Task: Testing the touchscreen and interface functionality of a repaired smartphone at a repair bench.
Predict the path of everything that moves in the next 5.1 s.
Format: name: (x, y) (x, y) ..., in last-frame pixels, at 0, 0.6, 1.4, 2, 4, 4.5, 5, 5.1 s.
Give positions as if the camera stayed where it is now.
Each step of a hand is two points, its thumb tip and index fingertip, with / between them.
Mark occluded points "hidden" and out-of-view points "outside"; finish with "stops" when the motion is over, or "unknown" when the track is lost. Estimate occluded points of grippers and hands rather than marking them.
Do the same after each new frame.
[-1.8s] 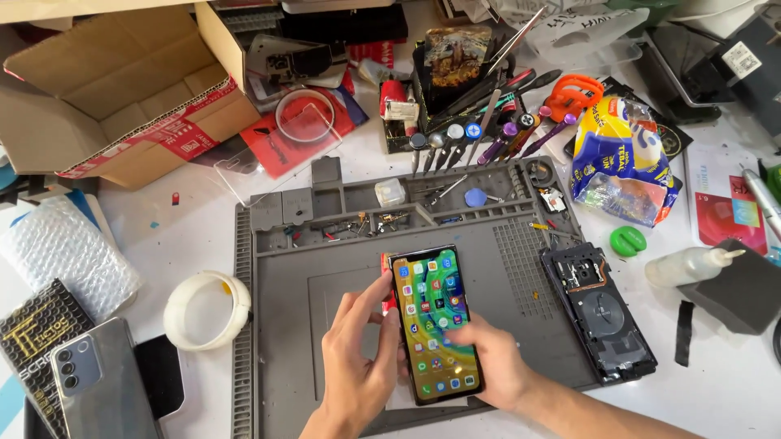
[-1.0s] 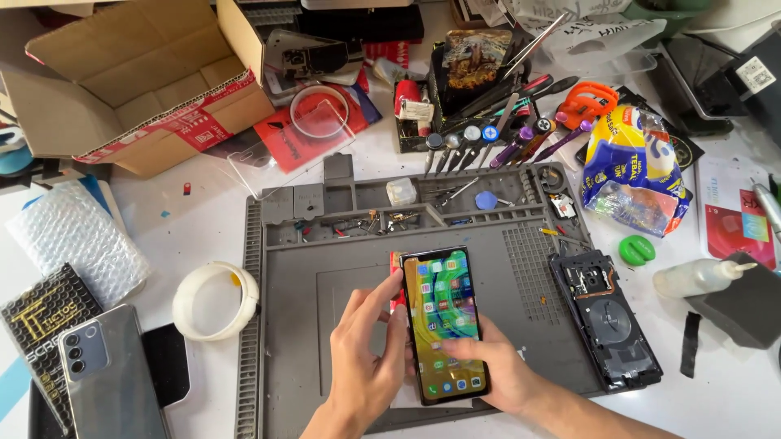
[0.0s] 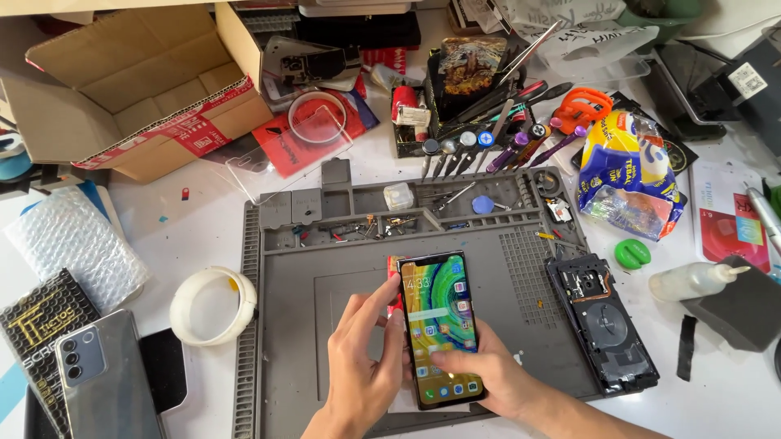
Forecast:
right hand: (431, 355)/(414, 321) (460, 326)/(419, 320) (438, 347)/(414, 322) (452, 333)/(414, 320) (430, 332)/(402, 315) (434, 332)/(401, 311) (429, 334)/(404, 318) (424, 339)/(401, 316)

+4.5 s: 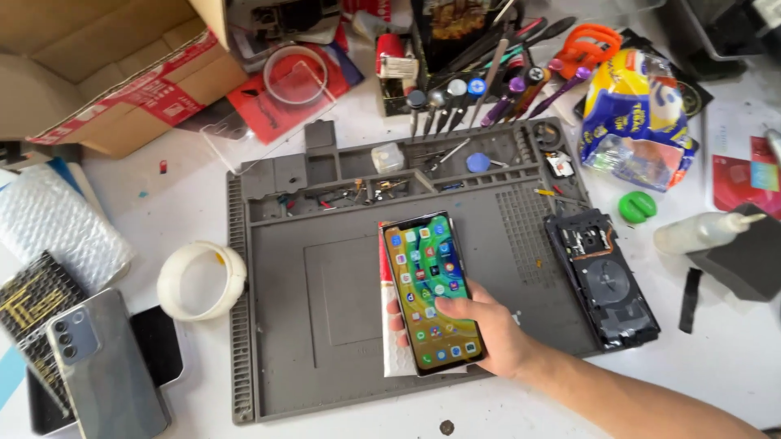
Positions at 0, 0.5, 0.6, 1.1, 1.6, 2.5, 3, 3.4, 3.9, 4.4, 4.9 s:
right hand: (436, 303)/(402, 281) (431, 304)/(405, 288) (425, 310)/(402, 287) (442, 303)/(407, 293) (445, 294)/(406, 289) (446, 291)/(405, 289) (448, 291)/(404, 290) (450, 290)/(406, 289) (453, 283)/(410, 288) (473, 264)/(430, 264) (472, 256)/(425, 272)

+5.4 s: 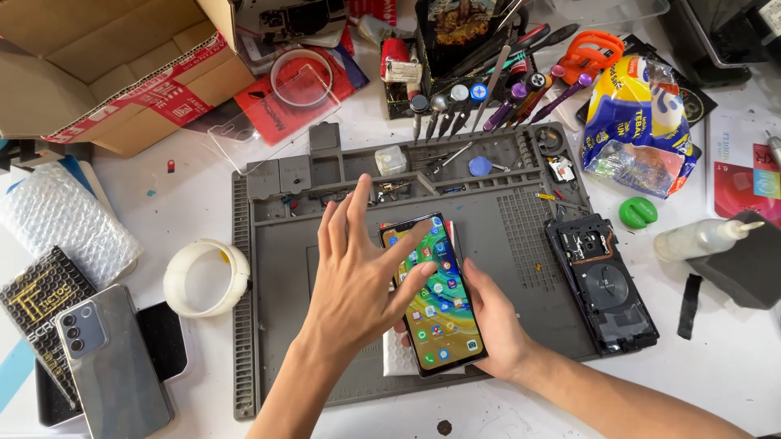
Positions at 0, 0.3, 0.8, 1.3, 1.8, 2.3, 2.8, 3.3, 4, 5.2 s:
left hand: (431, 263)/(427, 226) (415, 272)/(408, 233) (390, 279)/(387, 241) (423, 334)/(412, 278) (463, 417)/(421, 357) (480, 423)/(460, 367) (472, 410)/(460, 351) (442, 336)/(435, 293) (490, 390)/(473, 330) (485, 389)/(466, 330)
right hand: (464, 261)/(410, 269) (463, 261)/(400, 275) (463, 260)/(396, 278) (472, 256)/(406, 275) (473, 251)/(409, 269) stops

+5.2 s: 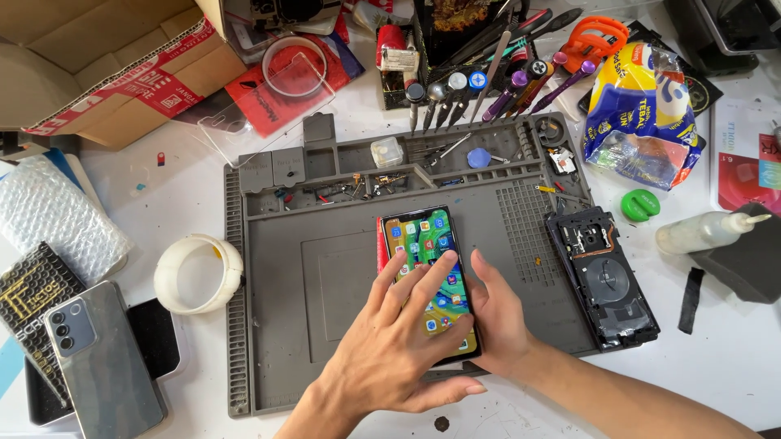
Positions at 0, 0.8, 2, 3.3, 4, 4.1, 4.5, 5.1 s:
smartphone with lit green and yellow screen: (430, 287) (432, 283) (430, 296) (430, 296) (431, 297) stops
left hand: (483, 389)/(464, 327) (441, 368)/(424, 314) (380, 257)/(385, 225) (386, 265)/(385, 221) (382, 260)/(388, 222) (382, 260)/(388, 223) (396, 287)/(387, 225) (398, 289)/(388, 223)
right hand: (472, 251)/(411, 263) (469, 250)/(406, 260) (475, 255)/(394, 286) stops

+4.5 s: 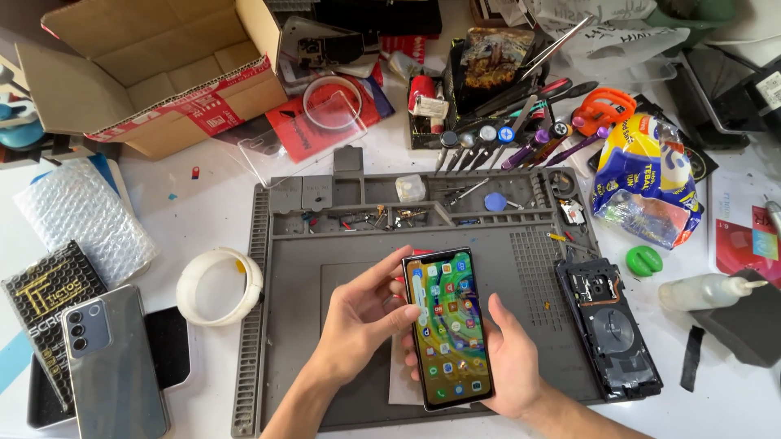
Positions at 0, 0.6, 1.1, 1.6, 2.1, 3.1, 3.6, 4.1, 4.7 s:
left hand: (414, 308)/(408, 249) (416, 311)/(409, 247) (404, 285)/(406, 251) (416, 312)/(410, 248) (406, 287)/(406, 252) (418, 309)/(409, 247) (420, 322)/(410, 248) (407, 290)/(408, 252) (406, 286)/(406, 248)

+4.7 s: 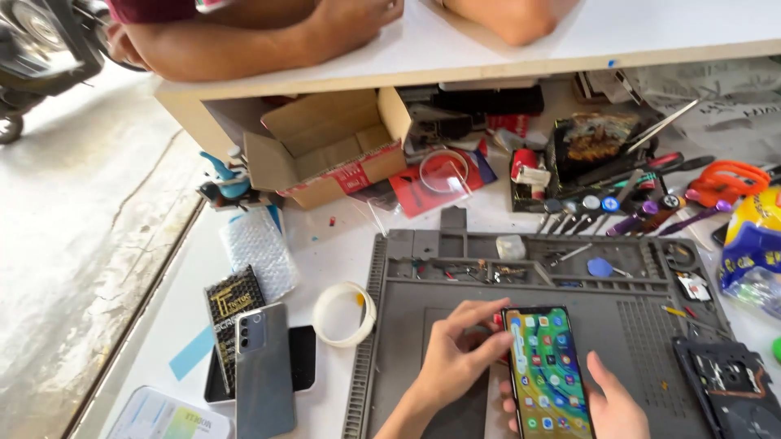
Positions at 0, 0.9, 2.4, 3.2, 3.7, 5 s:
left hand: (509, 337)/(510, 302) (522, 374)/(517, 302) (511, 328)/(511, 315) (520, 348)/(520, 307) (523, 341)/(519, 306) (531, 368)/(524, 301)

